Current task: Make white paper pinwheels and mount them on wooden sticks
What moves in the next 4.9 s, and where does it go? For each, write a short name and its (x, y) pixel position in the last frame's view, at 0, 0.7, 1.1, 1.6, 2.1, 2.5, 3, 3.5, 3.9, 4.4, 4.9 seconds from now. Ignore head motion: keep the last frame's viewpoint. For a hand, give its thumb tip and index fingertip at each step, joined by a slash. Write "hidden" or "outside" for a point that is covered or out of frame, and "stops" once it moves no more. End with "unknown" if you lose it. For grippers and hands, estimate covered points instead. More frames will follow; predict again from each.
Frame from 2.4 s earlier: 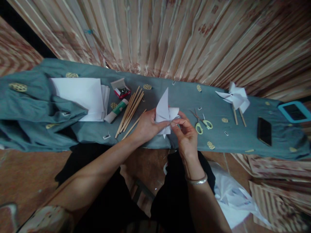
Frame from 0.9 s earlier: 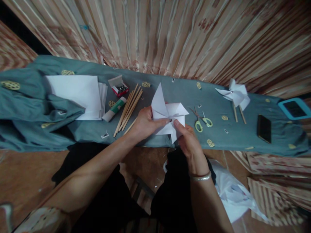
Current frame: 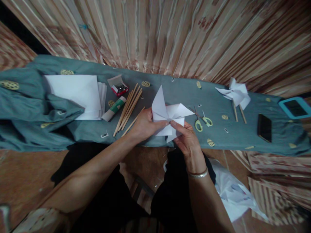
white paper pinwheel: (169, 120) (167, 117) (166, 117) (166, 118) (165, 118) (167, 118) (184, 117) (184, 118) (183, 118) (171, 131) (178, 137)
wooden stick: hidden hidden hidden hidden hidden hidden hidden (138, 103) (140, 112) (151, 106) (167, 120)
left hand: (170, 123)/(169, 111) (166, 121)/(165, 116) (166, 120)/(166, 111) (164, 120)/(165, 112) (165, 121)/(165, 114) (167, 121)/(166, 114) (134, 108)/(136, 103) (133, 107)/(139, 101) (136, 115)/(140, 114) (156, 108)/(156, 108) (167, 123)/(169, 123)
right hand: (170, 122)/(170, 119) (168, 121)/(171, 118) (167, 121)/(169, 119) (167, 121)/(168, 119) (166, 121)/(167, 122) (168, 120)/(171, 121) (185, 119)/(187, 119) (185, 119)/(187, 118) (184, 120)/(186, 118) (177, 133)/(174, 134) (187, 138)/(184, 127)

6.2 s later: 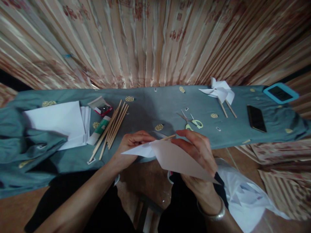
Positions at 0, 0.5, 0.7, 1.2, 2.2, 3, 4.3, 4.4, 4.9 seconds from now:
white paper pinwheel: (168, 154) (167, 147) (167, 149) (167, 148) (166, 139) (147, 149) stops
wooden stick: (160, 140) (161, 138) (161, 139) (161, 140) hidden (142, 187) (146, 177) stops
left hand: (157, 144)/(156, 145) (155, 143)/(154, 145) (155, 146)/(155, 144) (153, 146)/(154, 145) (154, 153)/(154, 157) (150, 169)/(147, 170) (151, 165)/(149, 164) (151, 165)/(149, 163) (149, 162)/(148, 163)
right hand: (179, 151)/(173, 143) (178, 146)/(173, 141) (180, 148)/(174, 142) (180, 148)/(172, 142) (168, 142)/(167, 141) (149, 148)/(149, 146) (149, 147)/(155, 146) stops

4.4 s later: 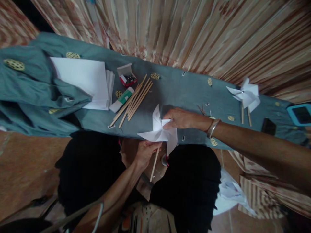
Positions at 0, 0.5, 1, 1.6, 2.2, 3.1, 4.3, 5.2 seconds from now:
white paper pinwheel: (162, 129) (161, 128) (162, 128) (162, 128) (162, 129) (162, 128) (175, 108) (177, 79)
wooden stick: (158, 151) (157, 151) (158, 152) (158, 153) (158, 153) (155, 152) (169, 141) (165, 109)
small metal thumbtack: hidden hidden hidden hidden hidden hidden (175, 107) (177, 78)
left hand: (165, 143)/(161, 142) (164, 141)/(161, 142) (164, 142)/(161, 142) (165, 142)/(161, 141) (164, 141)/(161, 142) (162, 141)/(158, 143) (177, 128)/(172, 126) (174, 97)/(170, 101)
right hand: (164, 129)/(169, 129) (164, 128)/(169, 130) (164, 128)/(167, 129) (163, 128)/(167, 127) (163, 128)/(166, 128) (164, 128)/(166, 127) (207, 95)/(207, 88) (156, 123)/(155, 130)

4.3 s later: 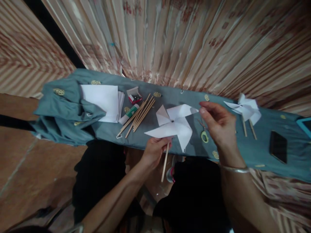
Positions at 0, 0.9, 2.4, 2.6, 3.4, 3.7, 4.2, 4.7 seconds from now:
white paper pinwheel: (173, 122) (174, 99) (182, 95) (182, 95) (181, 94) (181, 94) stops
wooden stick: (168, 150) (165, 122) (173, 117) (173, 118) (172, 119) (173, 118) (173, 119) (173, 121)
small metal thumbtack: (173, 121) (174, 98) (182, 94) (182, 94) (181, 93) (182, 94) stops
left hand: (175, 139)/(171, 137) (172, 112)/(169, 115) (176, 122)/(173, 119) stops
right hand: (199, 111)/(199, 105) (157, 134)/(156, 140) (190, 113)/(188, 115) (188, 112)/(186, 116) (184, 113)/(182, 117) (186, 113)/(184, 117) (180, 115)/(178, 120) (213, 108)/(207, 114)

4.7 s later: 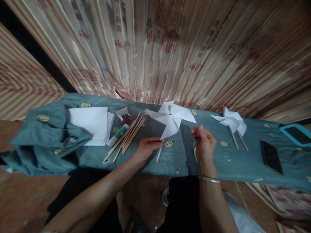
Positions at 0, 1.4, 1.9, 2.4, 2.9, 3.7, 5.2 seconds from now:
white paper pinwheel: (170, 115) (171, 116) (171, 116) (171, 115) (173, 118) (170, 118) (186, 127)
wooden stick: (163, 140) (163, 140) (163, 140) (164, 139) (164, 141) (164, 143) (170, 154)
small metal thumbtack: (170, 115) (171, 116) (171, 115) (171, 115) (173, 117) (170, 118) (186, 126)
left hand: (166, 144)/(163, 140) (167, 144)/(164, 141) (167, 145)/(164, 140) (167, 145)/(164, 140) (167, 147)/(164, 142) (166, 147)/(165, 143) (173, 160)/(169, 154)
right hand: (199, 126)/(195, 131) (177, 131)/(177, 133) (176, 130)/(176, 133) (173, 131)/(172, 133) (180, 127)/(177, 128) (180, 129)/(178, 135) (209, 130)/(207, 129)

